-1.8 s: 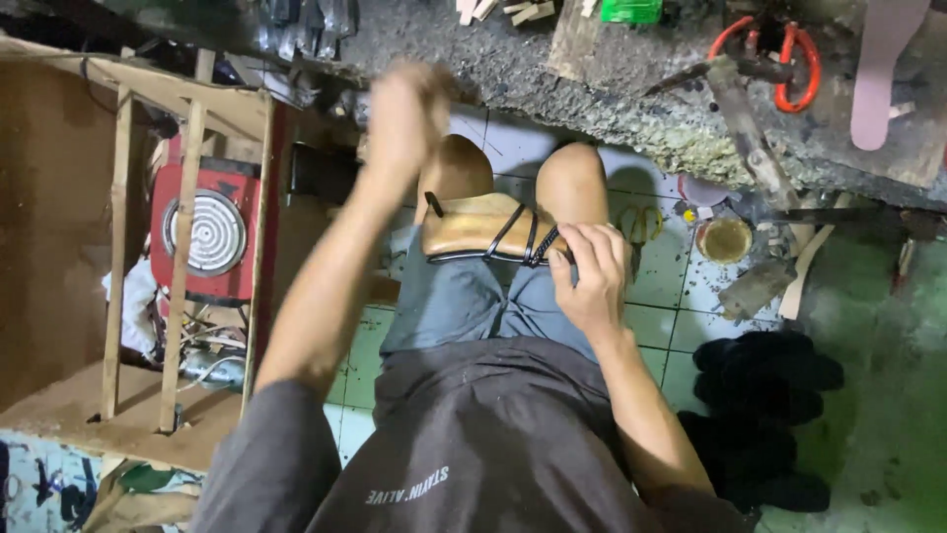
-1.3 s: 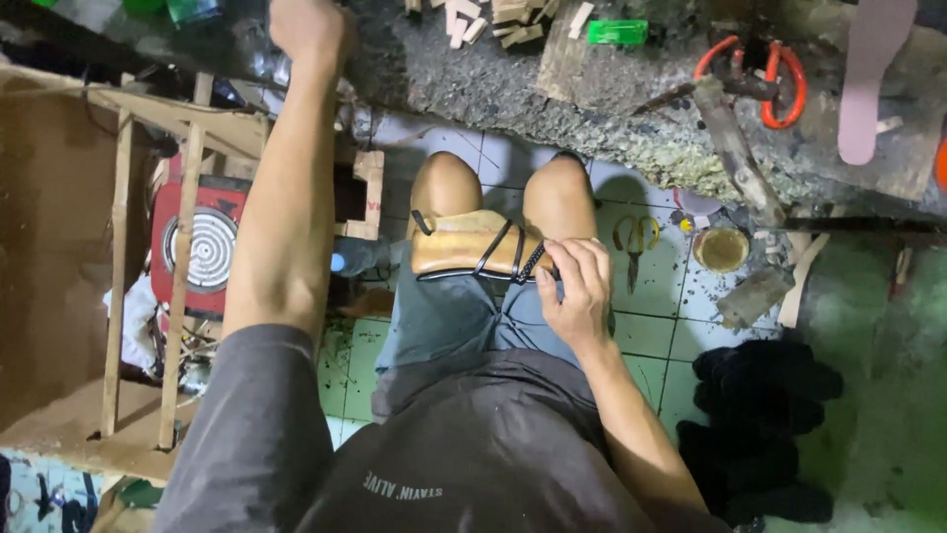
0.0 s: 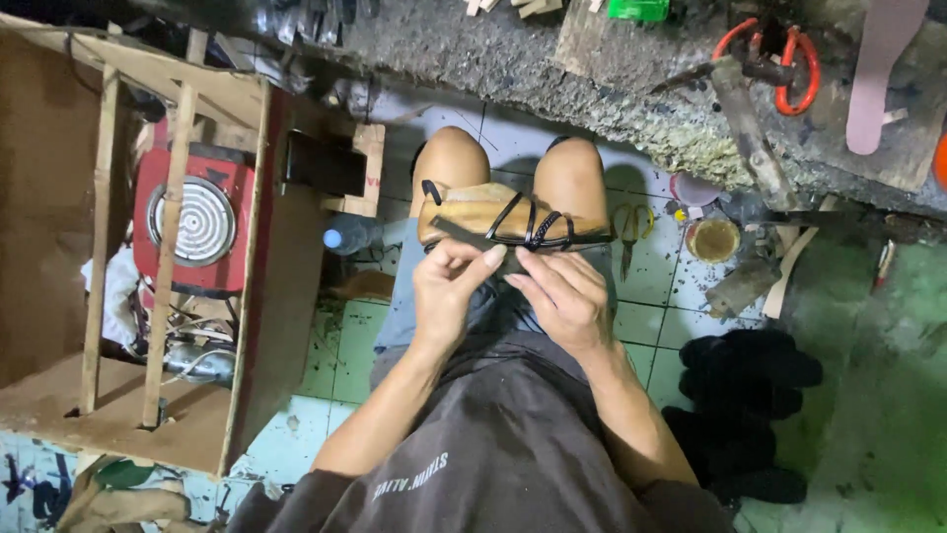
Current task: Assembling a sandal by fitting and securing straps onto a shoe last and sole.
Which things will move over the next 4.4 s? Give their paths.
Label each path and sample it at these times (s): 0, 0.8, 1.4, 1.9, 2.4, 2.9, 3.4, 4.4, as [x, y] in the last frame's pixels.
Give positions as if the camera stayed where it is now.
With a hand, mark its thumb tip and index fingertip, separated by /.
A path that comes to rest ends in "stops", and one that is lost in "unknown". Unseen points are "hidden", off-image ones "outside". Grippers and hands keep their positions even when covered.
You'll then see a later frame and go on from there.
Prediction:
black-strapped sandal on wooden last: [511, 219] [529, 194] [531, 191] [545, 193] [535, 194] [537, 203] [527, 199] [539, 191]
flat metal shank strip: [466, 235] [514, 193] [529, 192] [537, 190] [528, 187] [527, 196] [525, 196] [532, 188]
cobbler's hammer: [738, 104] [738, 104] [738, 104] [782, 112] [696, 263] [573, 178] [550, 178] [602, 212]
left hand: [493, 254]/[478, 257] [439, 176]/[459, 155] [480, 183]/[453, 154] [481, 172]/[456, 150] [475, 184]/[439, 161] [482, 186]/[445, 158] [483, 185]/[446, 155] [483, 181]/[458, 157]
right hand: [511, 275]/[521, 250] [563, 197]/[560, 183] [573, 195]/[574, 181] [749, 135]/[753, 124] [599, 261]/[606, 277] [547, 200]/[577, 182] [548, 208]/[564, 180] [574, 249]/[586, 258]

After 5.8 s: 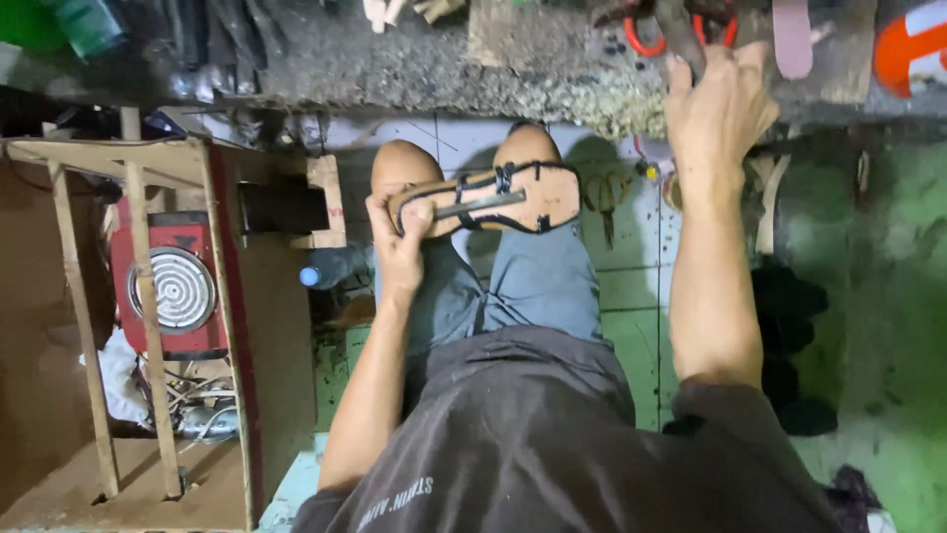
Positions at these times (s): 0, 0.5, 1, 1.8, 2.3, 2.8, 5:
cobbler's hammer: [681, 37] [650, 81] stops
left hand: [420, 210]/[400, 192] [420, 210]/[392, 190] [419, 198]/[390, 175] [456, 203]/[456, 188] [465, 197]/[448, 179] [459, 199]/[444, 180] [466, 205]/[437, 162]

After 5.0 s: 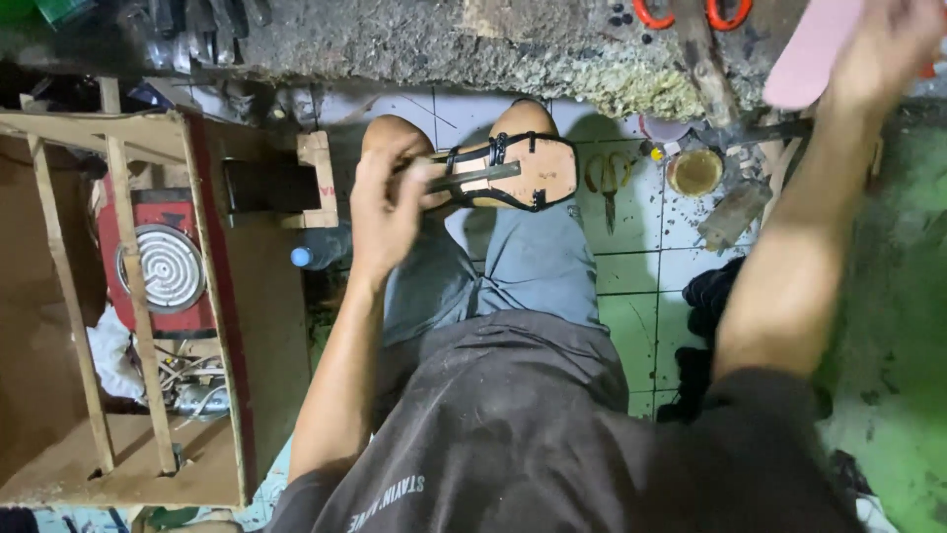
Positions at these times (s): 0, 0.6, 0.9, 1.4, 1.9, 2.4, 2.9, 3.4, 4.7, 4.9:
black-strapped sandal on wooden last: [485, 173] [473, 169] [467, 171] [478, 176] [484, 172] [478, 262] [475, 269] [450, 255] [469, 245] [456, 241]
pink sole: hidden [472, 180] [466, 183] [474, 177] [507, 168] [485, 280] [463, 303] [426, 260] [463, 262] [437, 279]
left hand: [455, 184]/[425, 137] [345, 186]/[389, 147] [356, 186]/[388, 150] [405, 183]/[367, 160] [404, 180]/[364, 158] [462, 279]/[440, 242] [442, 244]/[456, 253] [466, 314]/[426, 275] [467, 250]/[447, 213] [454, 264]/[454, 204]

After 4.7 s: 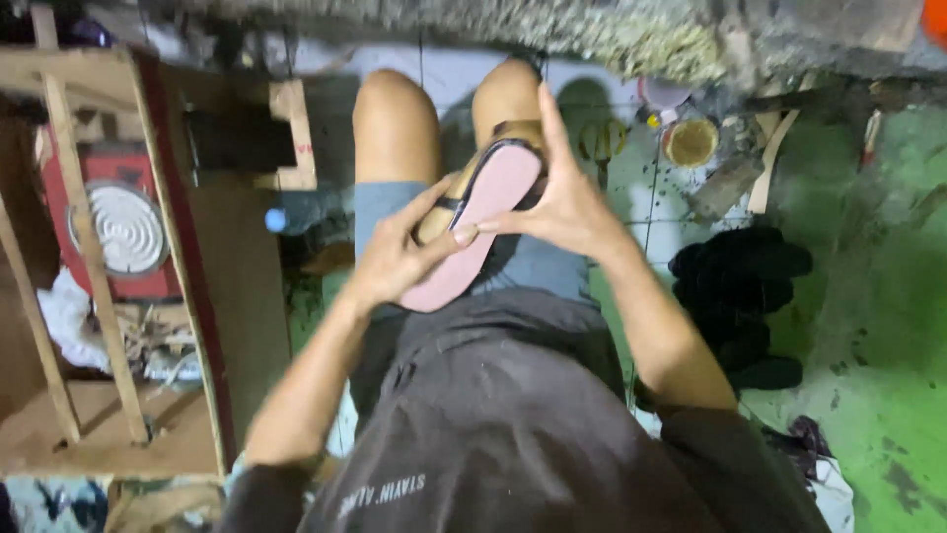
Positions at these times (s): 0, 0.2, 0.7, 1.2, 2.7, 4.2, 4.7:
black-strapped sandal on wooden last: [466, 207] [454, 202] [450, 167] [445, 154] [427, 160] [461, 162] [440, 166]
pink sole: [473, 225] [455, 230] [478, 186] [464, 170] [438, 190] [500, 169] [424, 196]
left hand: [465, 212]/[442, 170] [452, 227]/[452, 160] [473, 201]/[448, 138] [470, 190]/[442, 132] [445, 198]/[417, 155] [509, 172]/[494, 121] [434, 213]/[371, 127]
right hand: [477, 217]/[541, 100] [486, 214]/[527, 123] [463, 189]/[509, 131] [506, 160]/[513, 124] [429, 191]/[443, 139] [508, 159]/[514, 117] [457, 215]/[470, 116]

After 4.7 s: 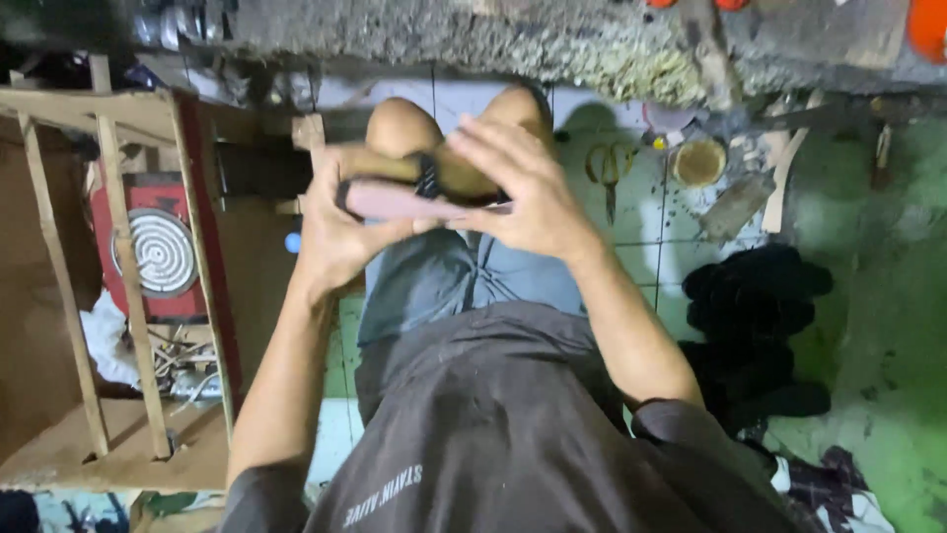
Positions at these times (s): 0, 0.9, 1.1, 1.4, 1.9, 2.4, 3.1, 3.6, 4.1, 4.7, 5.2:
black-strapped sandal on wooden last: [436, 178] [427, 172] [456, 165] [459, 152] [456, 160] [448, 176] [449, 169] [454, 174] [452, 168] [502, 177] [468, 182]
cobbler's hammer: [710, 52] [710, 52] [710, 52] [710, 52] [731, 16] [500, 193] [474, 244] [703, 226] [543, 199] [597, 138] [677, 49]
pink sole: [422, 206] [445, 203] [477, 193] [486, 180] [480, 178] [458, 195] [468, 183] [464, 192] [456, 173] [537, 185] [472, 215]
left hand: [429, 220]/[374, 144] [422, 235]/[397, 154] [463, 215]/[427, 160] [477, 188]/[421, 143] [481, 175]/[410, 167] [450, 221]/[428, 159] [445, 216]/[428, 159] [460, 173]/[413, 165] [463, 141]/[405, 152] [543, 218]/[550, 123] [447, 238]/[443, 169]
right hand: [454, 224]/[463, 133] [466, 222]/[468, 134] [484, 220]/[493, 139] [483, 209]/[496, 129] [736, 23]/outside [499, 227]/[526, 214] [475, 236]/[487, 222] [618, 218]/[621, 221] [540, 218]/[545, 209] [647, 30]/[693, 2] [481, 223]/[494, 163]

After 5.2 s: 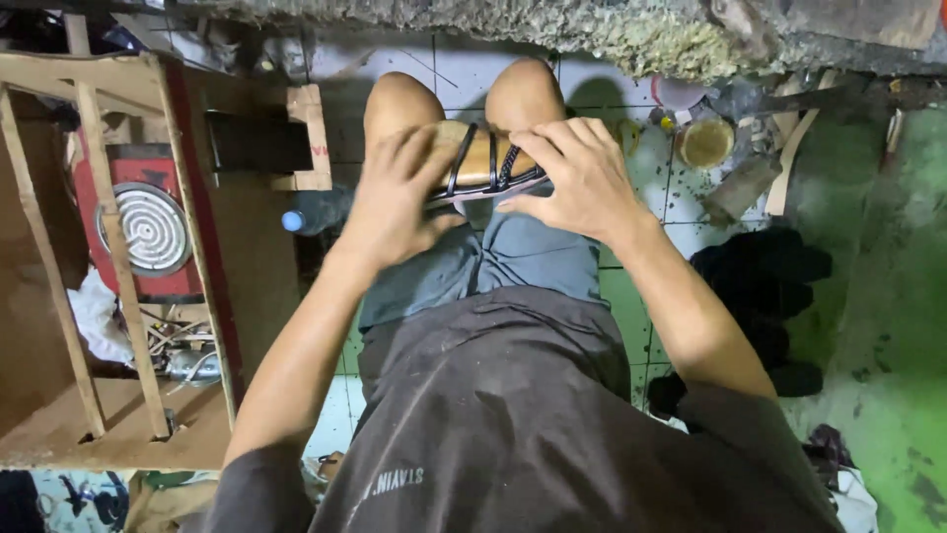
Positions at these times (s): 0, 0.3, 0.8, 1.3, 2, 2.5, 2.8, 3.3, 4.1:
black-strapped sandal on wooden last: [481, 160] [477, 155] [474, 145] [480, 154] [488, 143] [490, 130] [492, 124] [495, 122] [500, 132]
cobbler's hammer: [743, 30] [743, 30] [743, 30] [743, 30] [743, 30] [616, 95] [558, 125] [579, 172] [628, 109]
pink sole: [485, 195] [481, 183] [479, 173] [487, 185] [505, 166] [497, 138] [492, 132] [499, 129] [506, 145]
left hand: [457, 219]/[454, 146] [490, 200]/[467, 118] [468, 196]/[471, 109] [483, 210]/[478, 118] [492, 171]/[487, 112] [476, 175]/[480, 95] [475, 167]/[474, 124] [480, 167]/[482, 114] [512, 106]/[491, 122]
right hand: [496, 204]/[511, 139] [481, 189]/[509, 129] [461, 176]/[506, 122] [495, 185]/[516, 125] [524, 167]/[522, 116] outside [546, 149]/[550, 132] [548, 171]/[556, 159] [604, 140]/[572, 173]

